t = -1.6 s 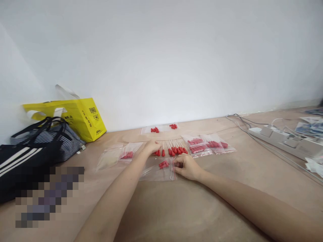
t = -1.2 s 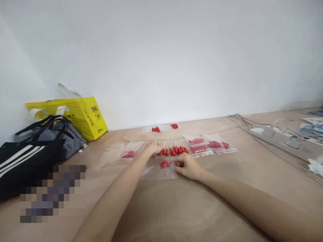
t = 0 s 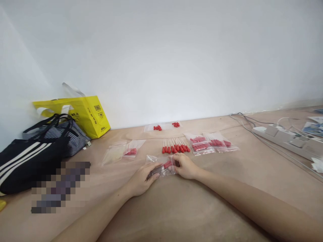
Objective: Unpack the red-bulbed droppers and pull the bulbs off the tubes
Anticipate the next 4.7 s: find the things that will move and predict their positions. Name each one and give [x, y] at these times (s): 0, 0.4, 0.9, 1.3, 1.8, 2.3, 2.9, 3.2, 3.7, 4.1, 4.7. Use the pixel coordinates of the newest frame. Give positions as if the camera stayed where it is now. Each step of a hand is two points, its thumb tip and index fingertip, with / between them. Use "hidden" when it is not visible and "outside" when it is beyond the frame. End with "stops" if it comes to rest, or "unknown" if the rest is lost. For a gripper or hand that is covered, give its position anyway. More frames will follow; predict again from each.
clear zip bag: [161, 166] [162, 167] [160, 166] [159, 169] [158, 169] [150, 166] [106, 159] stops
clear zip bag: [133, 149] [133, 149] [133, 149] [133, 149] [133, 149] [133, 149] [133, 149] [134, 148] [153, 163] [159, 163] [155, 162]
bunch of red-bulbed droppers: [166, 165] [172, 166] [188, 143] [174, 142] [169, 147] hidden hidden hidden hidden hidden hidden
left hand: [158, 174]/[163, 164] [158, 174]/[162, 165] [154, 175]/[159, 165] [152, 177]/[158, 168] [149, 173]/[144, 161] [136, 155]/[136, 156] [117, 146]/[115, 143] [140, 150]/[138, 150] [161, 152]/[158, 157] [154, 171]/[158, 161] [160, 171]/[160, 168]
right hand: [170, 169]/[168, 166] [174, 172]/[173, 169] [192, 140]/[192, 138] [174, 141]/[169, 138] [167, 149]/[166, 150] [184, 159]/[182, 162] [182, 162]/[181, 164] [182, 163]/[181, 166] [182, 163]/[181, 165] [175, 172]/[176, 168] [166, 168]/[171, 173]

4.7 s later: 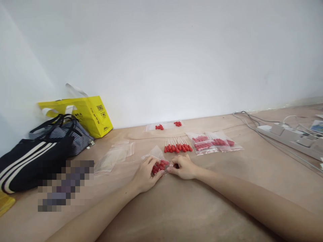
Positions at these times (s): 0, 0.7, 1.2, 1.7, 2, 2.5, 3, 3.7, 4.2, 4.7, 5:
clear zip bag: [157, 161] [155, 160] [154, 159] [154, 159] [154, 159] [154, 157] [155, 159] [165, 168] stops
left hand: [163, 170]/[162, 167] [163, 168]/[161, 174] [167, 170]/[162, 169] [166, 163]/[160, 167] [166, 164]/[161, 167] [164, 165]/[166, 167] [157, 160]/[161, 161] [166, 177]/[166, 169] [168, 175]/[170, 168] [168, 175]/[170, 166] [167, 175]/[170, 165]
right hand: [168, 167]/[173, 171] [165, 158]/[170, 167] [166, 162]/[169, 166] [169, 168]/[167, 162] [167, 162]/[168, 163] [166, 163]/[168, 166] [167, 168]/[168, 170] [177, 177]/[171, 171] [175, 177]/[172, 168] stops

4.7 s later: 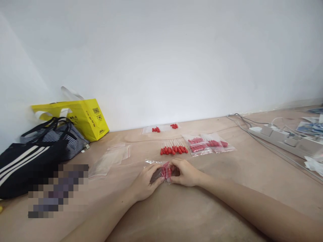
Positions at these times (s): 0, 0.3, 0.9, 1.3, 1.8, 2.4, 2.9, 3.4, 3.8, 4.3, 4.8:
bunch of red-bulbed droppers: [167, 172] [168, 172] [171, 168] [179, 166] [186, 157] [178, 149] [155, 154] [157, 148] [156, 149] stops
left hand: [163, 177]/[166, 168] [162, 178]/[166, 168] [162, 178]/[165, 166] [161, 180]/[164, 166] [159, 179]/[162, 165] [165, 159]/[169, 162] [159, 149]/[158, 153] [162, 139]/[162, 140] unknown
right hand: [169, 181]/[170, 172] [169, 181]/[169, 172] [177, 175]/[173, 166] [181, 175]/[177, 163] [186, 161]/[184, 158] [180, 151]/[180, 150] [173, 165]/[169, 160] [180, 163]/[176, 164] [180, 165]/[177, 166] [175, 169]/[173, 170] [174, 172]/[166, 171]

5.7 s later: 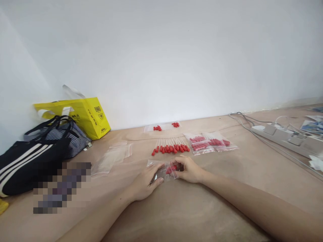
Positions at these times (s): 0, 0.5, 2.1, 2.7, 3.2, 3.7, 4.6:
clear zip bag: [162, 171] [162, 170] [161, 170] [164, 172] [121, 166] [109, 158] [109, 160]
bunch of red-bulbed droppers: [171, 169] [196, 144] [158, 144] hidden hidden hidden hidden
left hand: [162, 179]/[165, 165] [160, 180]/[162, 165] [163, 138]/[161, 138] [166, 181]/[165, 165] [129, 159]/[130, 159] [115, 157]/[117, 154] [151, 167]/[155, 167]
right hand: [173, 174]/[172, 170] [198, 145]/[196, 142] [182, 170]/[174, 169] [179, 171]/[173, 173] [180, 170]/[176, 170] [196, 147]/[193, 142] [209, 131]/[208, 130]

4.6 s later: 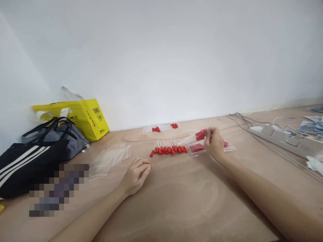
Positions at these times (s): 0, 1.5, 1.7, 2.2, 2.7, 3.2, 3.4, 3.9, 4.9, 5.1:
clear zip bag: [196, 137] [156, 173] stops
bunch of red-bulbed droppers: hidden hidden hidden hidden hidden hidden hidden [166, 172] [180, 168] [183, 166]
left hand: [149, 168]/[153, 169] [170, 168]/[177, 166] [168, 167]/[174, 168] [168, 166]/[171, 169] [163, 163]/[169, 167] [158, 184]/[162, 165] [158, 180]/[162, 163] [160, 179]/[163, 166] [159, 182]/[163, 165] [159, 182]/[162, 165]
right hand: [207, 132]/[206, 131] [175, 173]/[173, 174] [174, 172]/[171, 174] [173, 169]/[172, 172] [174, 168]/[175, 172] [171, 171]/[164, 171] [169, 177]/[162, 167] [167, 182]/[161, 171] [184, 176]/[181, 167] [186, 172]/[182, 168]

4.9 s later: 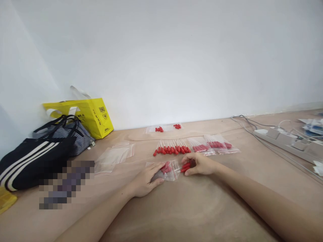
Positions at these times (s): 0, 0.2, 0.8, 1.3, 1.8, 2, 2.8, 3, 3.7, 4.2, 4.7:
bunch of red-bulbed droppers: [184, 167] [187, 165] [176, 156] [147, 148] [151, 152] stops
bunch of red-bulbed droppers: [165, 168] [165, 168] [165, 168] [165, 168] [165, 168] [165, 168] [165, 168] [159, 168] [164, 171] [167, 175] [181, 166]
left hand: [163, 180]/[166, 164] [162, 180]/[165, 164] [173, 152]/[175, 153] [155, 144]/[150, 146] [156, 144]/[154, 145] [154, 146]/[152, 148] [150, 153]/[149, 154] [156, 171]/[159, 164] [161, 181]/[162, 164] [163, 184]/[162, 164] [161, 184]/[161, 164]
right hand: [187, 175]/[184, 167] [189, 172]/[185, 168] [176, 156]/[176, 158] [179, 158]/[180, 162] [176, 171]/[176, 170] [177, 171]/[176, 168] [173, 171]/[169, 171] [170, 173]/[163, 172] [170, 178]/[168, 170] [169, 184]/[169, 172] [182, 173]/[179, 165]

